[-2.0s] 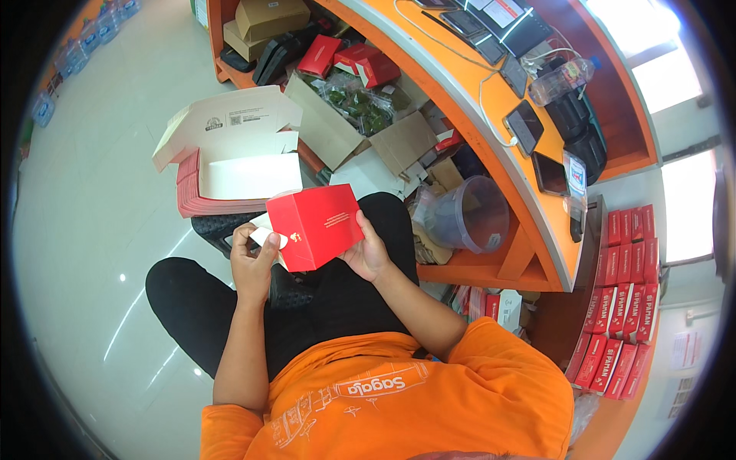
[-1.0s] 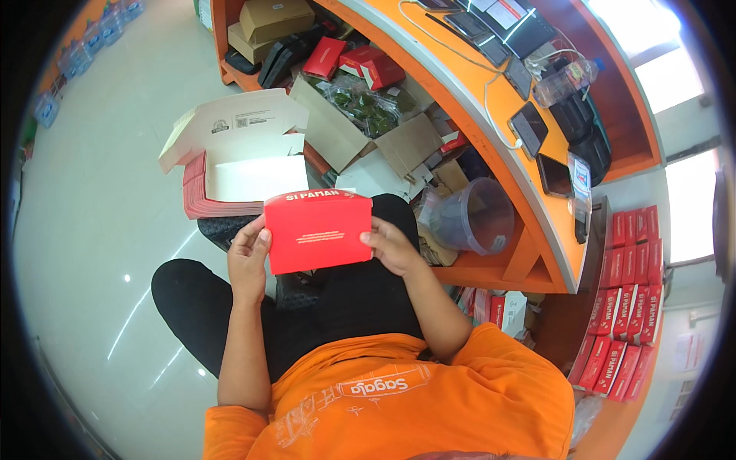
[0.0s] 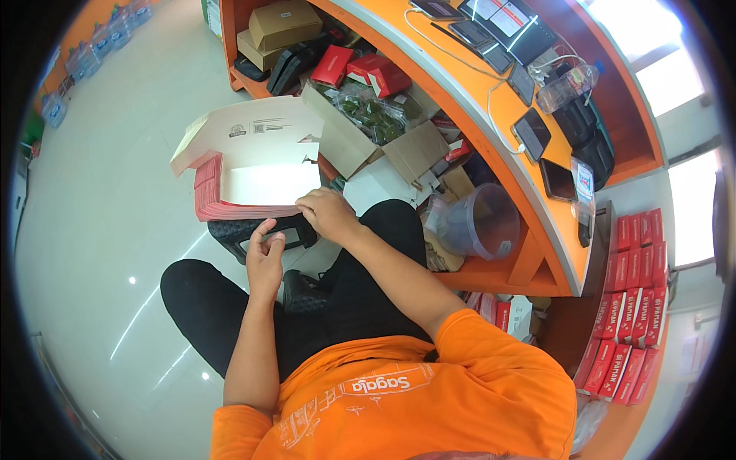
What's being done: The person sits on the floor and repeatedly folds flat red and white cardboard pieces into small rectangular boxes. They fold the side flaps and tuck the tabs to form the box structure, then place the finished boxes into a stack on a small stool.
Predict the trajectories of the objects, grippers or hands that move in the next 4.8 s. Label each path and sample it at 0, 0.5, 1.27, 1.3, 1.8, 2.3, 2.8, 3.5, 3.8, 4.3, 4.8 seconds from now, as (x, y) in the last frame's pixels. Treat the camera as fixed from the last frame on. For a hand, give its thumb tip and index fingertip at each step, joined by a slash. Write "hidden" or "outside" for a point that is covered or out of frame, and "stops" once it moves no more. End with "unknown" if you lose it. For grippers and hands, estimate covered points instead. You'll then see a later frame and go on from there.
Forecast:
red and white cardboard food box: (260, 156) (286, 153) (298, 203) (300, 209) (337, 230) (339, 237) (284, 270) (270, 256) (278, 253) (289, 252) (315, 278)
left hand: (281, 236)/(275, 222) (232, 232)/(243, 212) (237, 226)/(240, 205) (237, 227)/(242, 206) (295, 243)/(289, 228) (313, 261)/(301, 268) (333, 243)/(336, 247) (286, 240)/(299, 230) (285, 244)/(303, 231) (300, 249)/(328, 247) (339, 283)/(339, 284)
right hand: (303, 208)/(300, 203) (337, 210)/(336, 211) (382, 207)/(371, 195) (388, 197)/(374, 185) (378, 233)/(379, 210) (384, 247)/(381, 242) (359, 271)/(342, 256) (350, 261)/(342, 250) (350, 264)/(341, 256) (349, 271)/(343, 261) (367, 239)/(357, 233)

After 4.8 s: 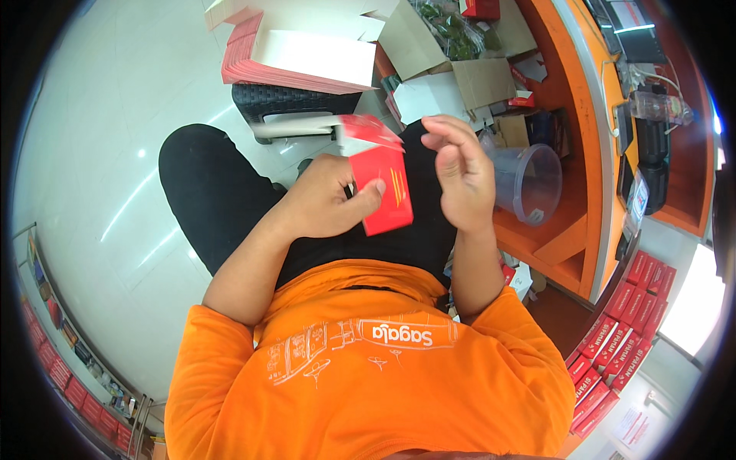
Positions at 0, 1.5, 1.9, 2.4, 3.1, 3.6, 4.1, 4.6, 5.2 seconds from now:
red and white cardboard food box: (368, 172) (397, 201) (395, 207) (392, 208) (378, 192) (413, 176) (414, 144) (396, 193) (387, 197)
left hand: (384, 188)/(380, 189) (389, 191)/(405, 172) (393, 194)/(407, 171) (387, 199)/(398, 161) (375, 160)/(388, 165) (366, 147)/(383, 142) (311, 109)/(340, 103) (342, 125)/(346, 125) (347, 148)/(352, 124)
right hand: (439, 146)/(424, 135) (420, 186)/(433, 159) (420, 198)/(425, 170) (413, 208)/(410, 175) (403, 222)/(393, 165) (446, 233)/(450, 173) (451, 218)/(463, 155) (532, 230)/(484, 206) (438, 177)/(430, 132)

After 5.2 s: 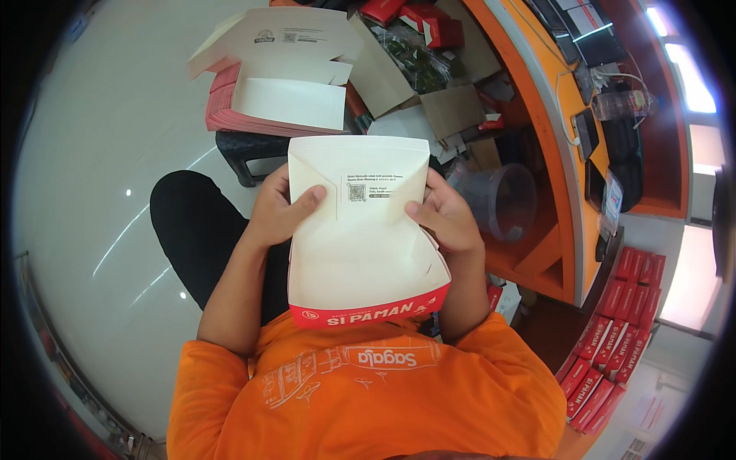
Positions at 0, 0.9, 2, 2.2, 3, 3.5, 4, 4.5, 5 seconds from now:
red and white cardboard food box: (362, 232) (341, 156) (287, 163) (290, 162) (295, 176) (354, 158) (351, 166) (345, 163) (351, 166)
left hand: (322, 190)/(325, 167) (250, 170)/(307, 140) (252, 151)/(295, 132) (252, 149)/(301, 130) (267, 163)/(323, 143) (316, 169)/(295, 123) (326, 191)/(303, 170) (327, 171)/(300, 152) (327, 174)/(302, 150)
right hand: (407, 210)/(398, 168) (420, 164)/(446, 136) (336, 223)/(335, 208) (333, 220)/(347, 187) (328, 222)/(380, 173) (427, 153)/(396, 140) (415, 152)/(385, 138) stops

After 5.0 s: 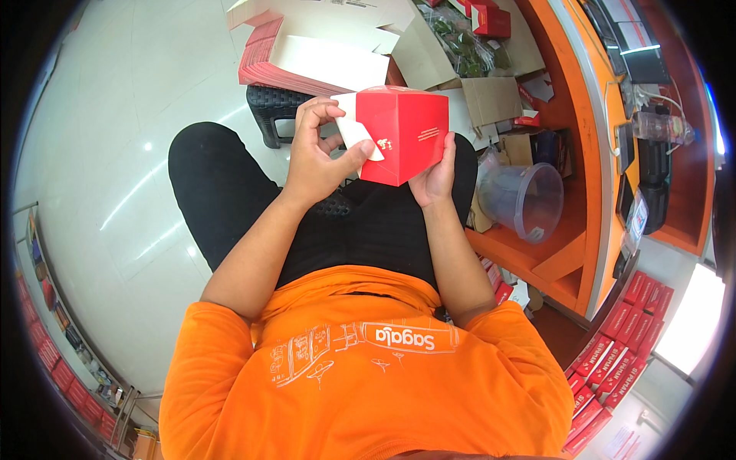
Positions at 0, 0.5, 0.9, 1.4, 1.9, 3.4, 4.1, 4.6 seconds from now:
red and white cardboard food box: (394, 133) (399, 125) (395, 117) (413, 123) (562, 115) hidden hidden hidden
red and white cardboard food box: (329, 40) (329, 40) (329, 40) (329, 40) (329, 40) (374, 101) (368, 92) (365, 84)
left hand: (364, 140)/(341, 112) (372, 141)/(338, 96) (342, 120)/(329, 100) (354, 123)/(342, 102) (354, 130)/(346, 116) (318, 118)/(313, 70) (302, 108)/(292, 87) (316, 114)/(297, 98)
right hand: (455, 133)/(424, 116) (457, 135)/(428, 118) (443, 137)/(429, 116) (453, 154)/(440, 146) (385, 106)/(391, 87) (406, 137)/(408, 131) (417, 127)/(473, 127) (434, 127)/(441, 111)

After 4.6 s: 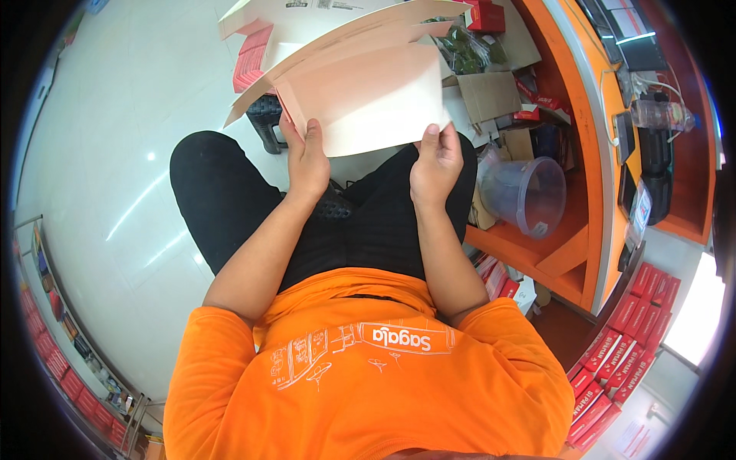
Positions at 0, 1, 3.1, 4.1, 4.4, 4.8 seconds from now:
red and white cardboard food box: (359, 86) (306, 126) (361, 161) (354, 172) (359, 159) (381, 139)
left hand: (311, 119)/(291, 103) (339, 116)/(346, 113) (360, 177)/(372, 185) (358, 180)/(364, 186) (337, 142)/(343, 148) (307, 108)/(316, 107)
right hand: (430, 126)/(436, 110) (373, 150)/(368, 134) (402, 145)/(385, 132) (373, 178)/(371, 166) (395, 201)/(394, 162) (448, 129)/(438, 136)

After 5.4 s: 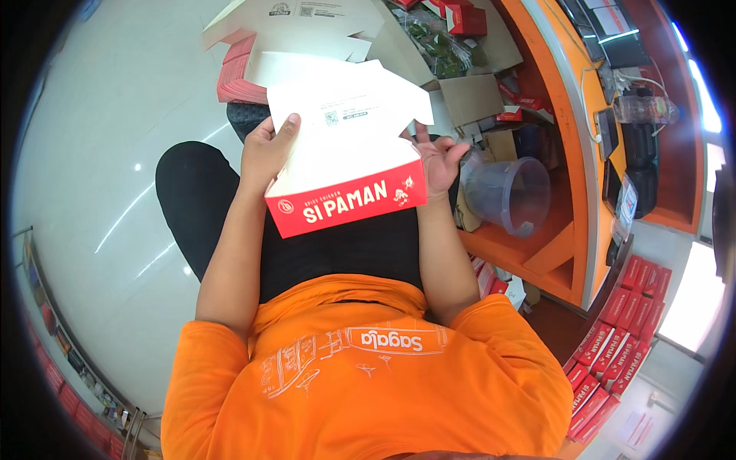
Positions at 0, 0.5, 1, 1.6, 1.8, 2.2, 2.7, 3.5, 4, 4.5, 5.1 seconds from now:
red and white cardboard food box: (348, 149) (350, 176) (356, 190) (355, 178) (349, 127) (316, 131) (309, 116) (295, 116) (285, 124) (362, 109) (364, 121)
left hand: (296, 115)/(301, 118) (308, 132)/(312, 126) (309, 157)/(322, 116) (300, 127)/(323, 123) (272, 130)/(311, 109) (277, 118)/(298, 102) (235, 113)/(276, 94) (234, 115)/(281, 95) (237, 121)/(289, 97) (250, 111)/(259, 83) (311, 128)/(297, 116)
right hand: (461, 140)/(438, 148) (392, 152)/(378, 126) (379, 154)/(377, 118) (387, 142)/(386, 121) (400, 130)/(405, 107) (350, 162)/(372, 118) (360, 180)/(377, 161) (333, 176)/(344, 159) (323, 192)/(330, 137) (423, 128)/(399, 109) (427, 124)/(402, 106)

